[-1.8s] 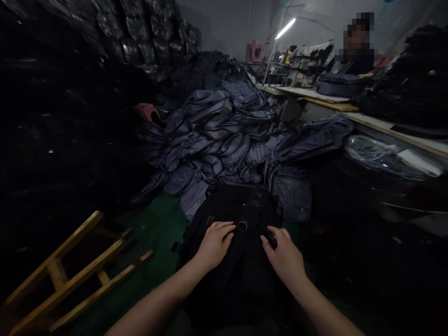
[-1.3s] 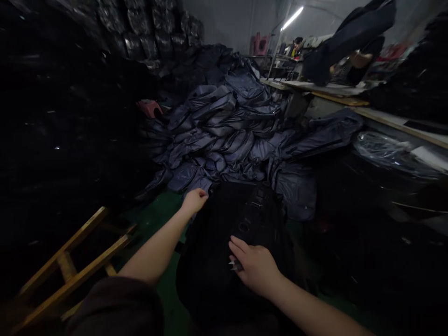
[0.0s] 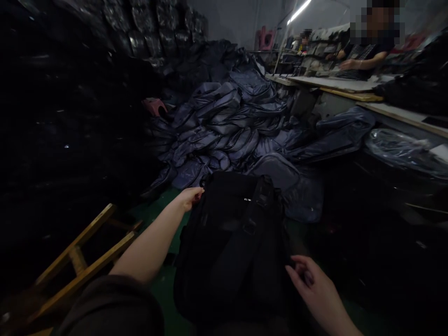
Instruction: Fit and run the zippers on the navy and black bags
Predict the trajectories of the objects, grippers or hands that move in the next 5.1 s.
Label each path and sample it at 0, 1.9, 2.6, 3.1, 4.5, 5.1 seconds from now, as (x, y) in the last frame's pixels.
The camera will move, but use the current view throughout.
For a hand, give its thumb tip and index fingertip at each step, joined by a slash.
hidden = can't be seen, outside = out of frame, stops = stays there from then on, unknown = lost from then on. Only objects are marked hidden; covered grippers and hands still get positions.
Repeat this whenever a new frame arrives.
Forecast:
black backpack: (233, 247) (230, 263) (228, 264) (230, 263) (239, 266) (241, 269)
small metal thread snips: (307, 276) (203, 258) hidden hidden (234, 332) (224, 307)
left hand: (205, 188)/(205, 188) (202, 271)/(200, 268) (201, 268)/(200, 265) (201, 268)/(202, 262) (215, 298)/(214, 294) (214, 295)/(212, 294)
right hand: (289, 272)/(290, 261) (207, 255)/(206, 253) (199, 256)/(195, 260) (218, 247)/(215, 245) (233, 318)/(223, 299) (215, 313)/(224, 299)

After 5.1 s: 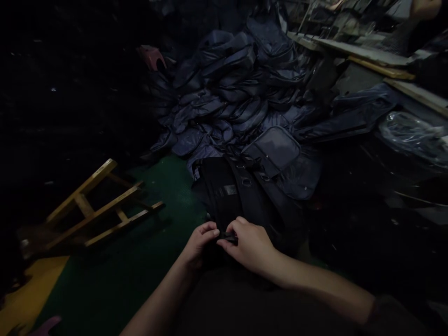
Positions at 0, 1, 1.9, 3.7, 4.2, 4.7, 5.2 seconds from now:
small metal thread snips: (230, 239) hidden (226, 264) (230, 256) (222, 253) (225, 254) (226, 249)
left hand: (220, 231)/(217, 232) (218, 233)/(219, 231) (213, 209)/(209, 216) unknown
right hand: (222, 242)/(229, 234) (313, 198)/(319, 183) (224, 254)/(216, 244) (228, 245)/(221, 233) (225, 247)/(215, 231) (225, 246)/(218, 233) (226, 241)/(220, 231)

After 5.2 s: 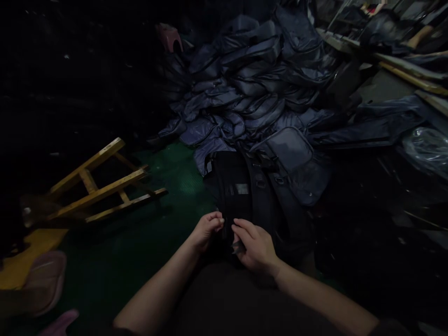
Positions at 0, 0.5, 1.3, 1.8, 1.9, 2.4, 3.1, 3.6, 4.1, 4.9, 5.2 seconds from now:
small metal thread snips: (236, 246) (236, 246) (228, 243) (226, 252) stops
left hand: (225, 220)/(220, 223) (227, 224)/(223, 227) (224, 225)/(221, 226) (229, 205)/(222, 212) (230, 205)/(223, 214) (227, 206)/(222, 217) (226, 208)/(224, 211) (226, 208)/(222, 213) (228, 210)/(225, 212) (228, 213)/(224, 214) (227, 214)/(223, 214)
right hand: (237, 238)/(231, 227) (237, 237)/(231, 225) (226, 246)/(222, 226) (224, 245)/(220, 239) stops

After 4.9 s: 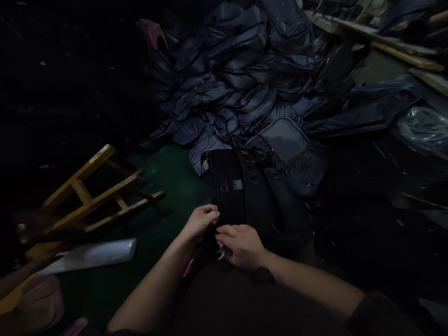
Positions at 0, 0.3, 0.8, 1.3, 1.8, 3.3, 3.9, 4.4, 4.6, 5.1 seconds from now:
black backpack: (253, 205) (253, 204) (254, 204) (253, 205) (253, 205) (257, 208) (256, 208) (260, 211) (259, 209) (263, 209)
small metal thread snips: (223, 252) (223, 254) (223, 254) (223, 253) (230, 254) (232, 242) (232, 242) (256, 244) (296, 219) (279, 194)
left hand: (222, 213)/(218, 214) (221, 214)/(217, 214) (221, 214)/(218, 214) (223, 222)/(218, 221) (223, 222)/(221, 221) (222, 209)/(220, 219) (221, 210)/(218, 218) (228, 210)/(221, 220) (230, 210)/(223, 223) (232, 214)/(224, 227)
right hand: (220, 245)/(215, 240) (220, 247)/(215, 240) (221, 247)/(216, 240) (221, 248)/(216, 240) (225, 244)/(218, 236) (231, 241)/(225, 228) (231, 242)/(224, 228) (251, 238)/(243, 226) (288, 217)/(282, 205) (270, 196)/(270, 187)

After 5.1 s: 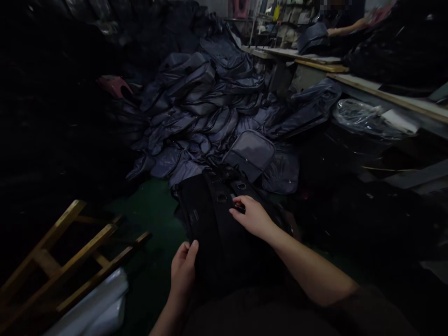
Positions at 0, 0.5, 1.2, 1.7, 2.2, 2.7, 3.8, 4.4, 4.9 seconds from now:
small metal thread snips: (240, 207) (225, 220) (214, 216) (203, 211) (199, 211) (205, 217) (202, 224) (207, 222) (220, 216)
left hand: (198, 242)/(193, 258) (193, 228)/(188, 221) (198, 210)/(198, 212) (193, 206)/(193, 208) (194, 207)/(193, 209) (155, 212)/(144, 211) (180, 176)/(173, 170) (179, 177)/(174, 166) (207, 216)/(201, 202)
right hand: (232, 212)/(232, 203) (213, 223)/(215, 205) (211, 218)/(212, 204) (204, 214)/(207, 210) (199, 213)/(201, 211) (207, 219)/(207, 213) (204, 228)/(201, 219) (211, 226)/(210, 214) (217, 218)/(214, 208)

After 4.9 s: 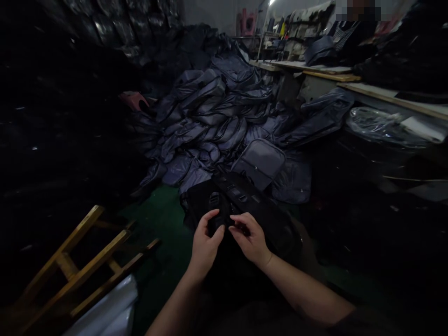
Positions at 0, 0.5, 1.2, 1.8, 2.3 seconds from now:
small metal thread snips: (237, 227) (237, 225) (238, 222) (260, 217) (247, 236)
right hand: (233, 229)/(231, 219) (254, 198)/(253, 201) (238, 225)/(237, 218) (251, 217)/(252, 210) (240, 235)/(241, 229)

